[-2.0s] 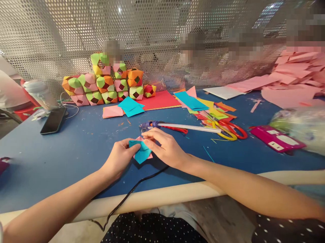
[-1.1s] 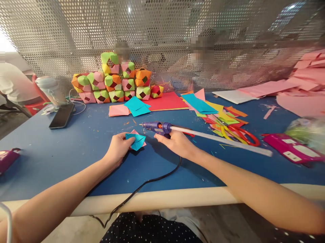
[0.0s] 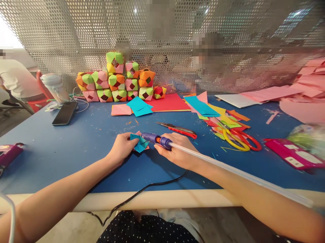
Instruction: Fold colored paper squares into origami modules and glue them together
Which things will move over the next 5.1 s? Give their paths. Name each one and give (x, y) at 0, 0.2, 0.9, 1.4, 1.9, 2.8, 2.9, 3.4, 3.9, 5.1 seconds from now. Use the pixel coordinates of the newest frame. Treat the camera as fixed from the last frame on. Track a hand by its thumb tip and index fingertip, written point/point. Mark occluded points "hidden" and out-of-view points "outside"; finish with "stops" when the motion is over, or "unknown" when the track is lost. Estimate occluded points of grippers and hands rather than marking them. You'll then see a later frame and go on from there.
blue and pink origami module: (140, 142) (140, 143) (140, 144) (141, 143) (140, 143) (139, 138) (140, 140) (142, 143) (151, 152) (154, 156)
purple hot glue gun: (160, 140) (161, 140) (162, 140) (162, 139) (162, 140) (163, 129) (161, 128) (165, 128) stops
left hand: (140, 141)/(140, 143) (140, 141)/(141, 143) (139, 141)/(142, 143) (140, 141)/(141, 143) (139, 141)/(141, 144) (141, 136)/(140, 137) (142, 137)/(142, 137) (144, 139)/(142, 140) (153, 146)/(152, 148) (151, 145)/(151, 148)
right hand: (156, 145)/(162, 146) (157, 145)/(162, 146) (157, 146)/(164, 147) (159, 144)/(165, 146) (158, 144)/(164, 147) (160, 133)/(160, 131) (159, 134)/(160, 133) (166, 134)/(173, 141) (153, 145)/(156, 146) (153, 146)/(155, 143)

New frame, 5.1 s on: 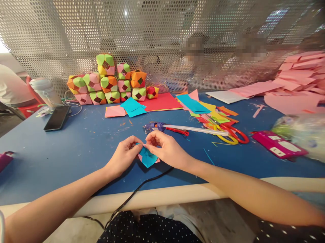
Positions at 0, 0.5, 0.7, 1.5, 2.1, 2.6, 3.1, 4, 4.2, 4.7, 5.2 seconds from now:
blue and pink origami module: (147, 156) (144, 153) (147, 157) (147, 155) (146, 149) (144, 147) (141, 146) (133, 141) (134, 143) stops
purple hot glue gun: (156, 127) (156, 127) (156, 127) (156, 127) (156, 127) (156, 127) (156, 127) (158, 129) (156, 136) stops
left hand: (144, 146)/(144, 148) (140, 144)/(139, 146) (143, 148)/(144, 150) (144, 145)/(148, 150) (143, 144)/(144, 145) (142, 144)/(137, 146) (139, 140)/(135, 149) (133, 139)/(130, 144) (134, 140)/(133, 145) stops
right hand: (146, 147)/(148, 144) (147, 146)/(147, 145) (148, 147)/(149, 152) (149, 144)/(149, 148) (149, 145)/(152, 149) (150, 142)/(150, 147) (152, 141)/(152, 146) (154, 136)/(155, 138) (151, 143)/(152, 143) (152, 144)/(157, 145) (153, 142)/(158, 144)

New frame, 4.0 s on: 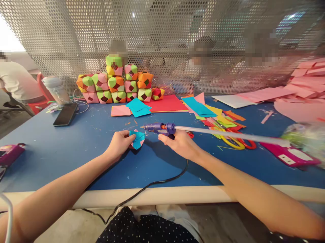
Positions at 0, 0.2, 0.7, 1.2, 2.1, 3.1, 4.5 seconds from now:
blue and pink origami module: (138, 139) (139, 142) (139, 142) (141, 142) (138, 138) (150, 149) (149, 153)
purple hot glue gun: (164, 128) (161, 135) (160, 137) (161, 137) (168, 125) (163, 126) (163, 126)
left hand: (138, 137)/(134, 142) (139, 138)/(138, 143) (139, 139)/(138, 144) (139, 139)/(138, 145) (138, 133)/(136, 138) (150, 142)/(151, 143) (150, 142)/(149, 143)
right hand: (159, 135)/(159, 137) (156, 142)/(157, 142) (156, 142)/(162, 144) (158, 142)/(162, 143) (162, 130)/(163, 137) (155, 141)/(155, 143) (153, 145)/(152, 143)

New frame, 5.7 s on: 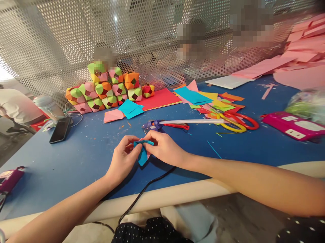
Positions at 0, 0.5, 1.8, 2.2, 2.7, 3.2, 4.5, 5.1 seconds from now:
blue and pink origami module: (143, 153) (142, 156) (143, 158) (140, 156) (145, 164) (143, 161) (144, 155) (130, 145)
left hand: (141, 145)/(139, 143) (140, 144)/(140, 145) (143, 145)/(143, 147) (138, 143)/(138, 147) (140, 154)/(140, 158) (137, 146)/(135, 152) (142, 148)/(138, 147) (129, 137)/(127, 137)
right hand: (144, 144)/(143, 145) (144, 145)/(143, 146) (144, 142)/(147, 148) (142, 142)/(141, 146) (144, 150)/(146, 156) (147, 150)/(152, 155) (150, 146)/(158, 155) (149, 151)/(159, 158)

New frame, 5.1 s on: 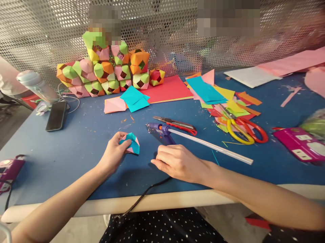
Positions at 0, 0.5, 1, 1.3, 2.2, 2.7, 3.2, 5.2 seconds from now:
blue and pink origami module: (132, 143) (130, 117) (123, 120) stops
purple hot glue gun: (160, 129) (160, 129) (160, 131) (147, 128) (87, 119) (88, 117) (87, 117) (84, 120)
black smartphone: (56, 115) (56, 115) (56, 115) (56, 115) (56, 115) (56, 115) (55, 116) (53, 125)
left hand: (132, 140)/(130, 138) (128, 115)/(125, 110) (143, 171)/(147, 169) (144, 207)/(154, 204) (61, 207)/(68, 192) (60, 142)/(59, 137) (65, 120)/(52, 116) (41, 117)/(43, 117)
right hand: (155, 161)/(163, 166) (173, 152)/(179, 155) (165, 143)/(163, 136) (150, 141)/(154, 142) (81, 125)/(90, 129) (83, 124)/(86, 122) (87, 127)/(90, 124) (84, 143)/(85, 145)

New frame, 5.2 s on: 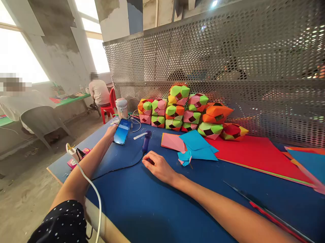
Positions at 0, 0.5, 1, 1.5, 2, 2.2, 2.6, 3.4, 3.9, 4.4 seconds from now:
black smartphone: (122, 132) (116, 141) (114, 146) (118, 152) (119, 153) (119, 152) (121, 149) (121, 147) (122, 150) (124, 154)
left hand: (119, 123)/(119, 123) (111, 134)/(114, 137) (105, 140)/(107, 147) (107, 148)/(109, 155) (109, 147)/(110, 152) (110, 147)/(111, 152) (112, 144)/(114, 148) unknown
right hand: (144, 160)/(143, 163) (115, 142)/(120, 143) (125, 146)/(120, 151) (126, 173)/(117, 162) (127, 171)/(118, 160) (128, 172)/(119, 160) (129, 170)/(123, 157) (125, 167)/(125, 154) (127, 165)/(129, 149) (128, 163)/(130, 147)

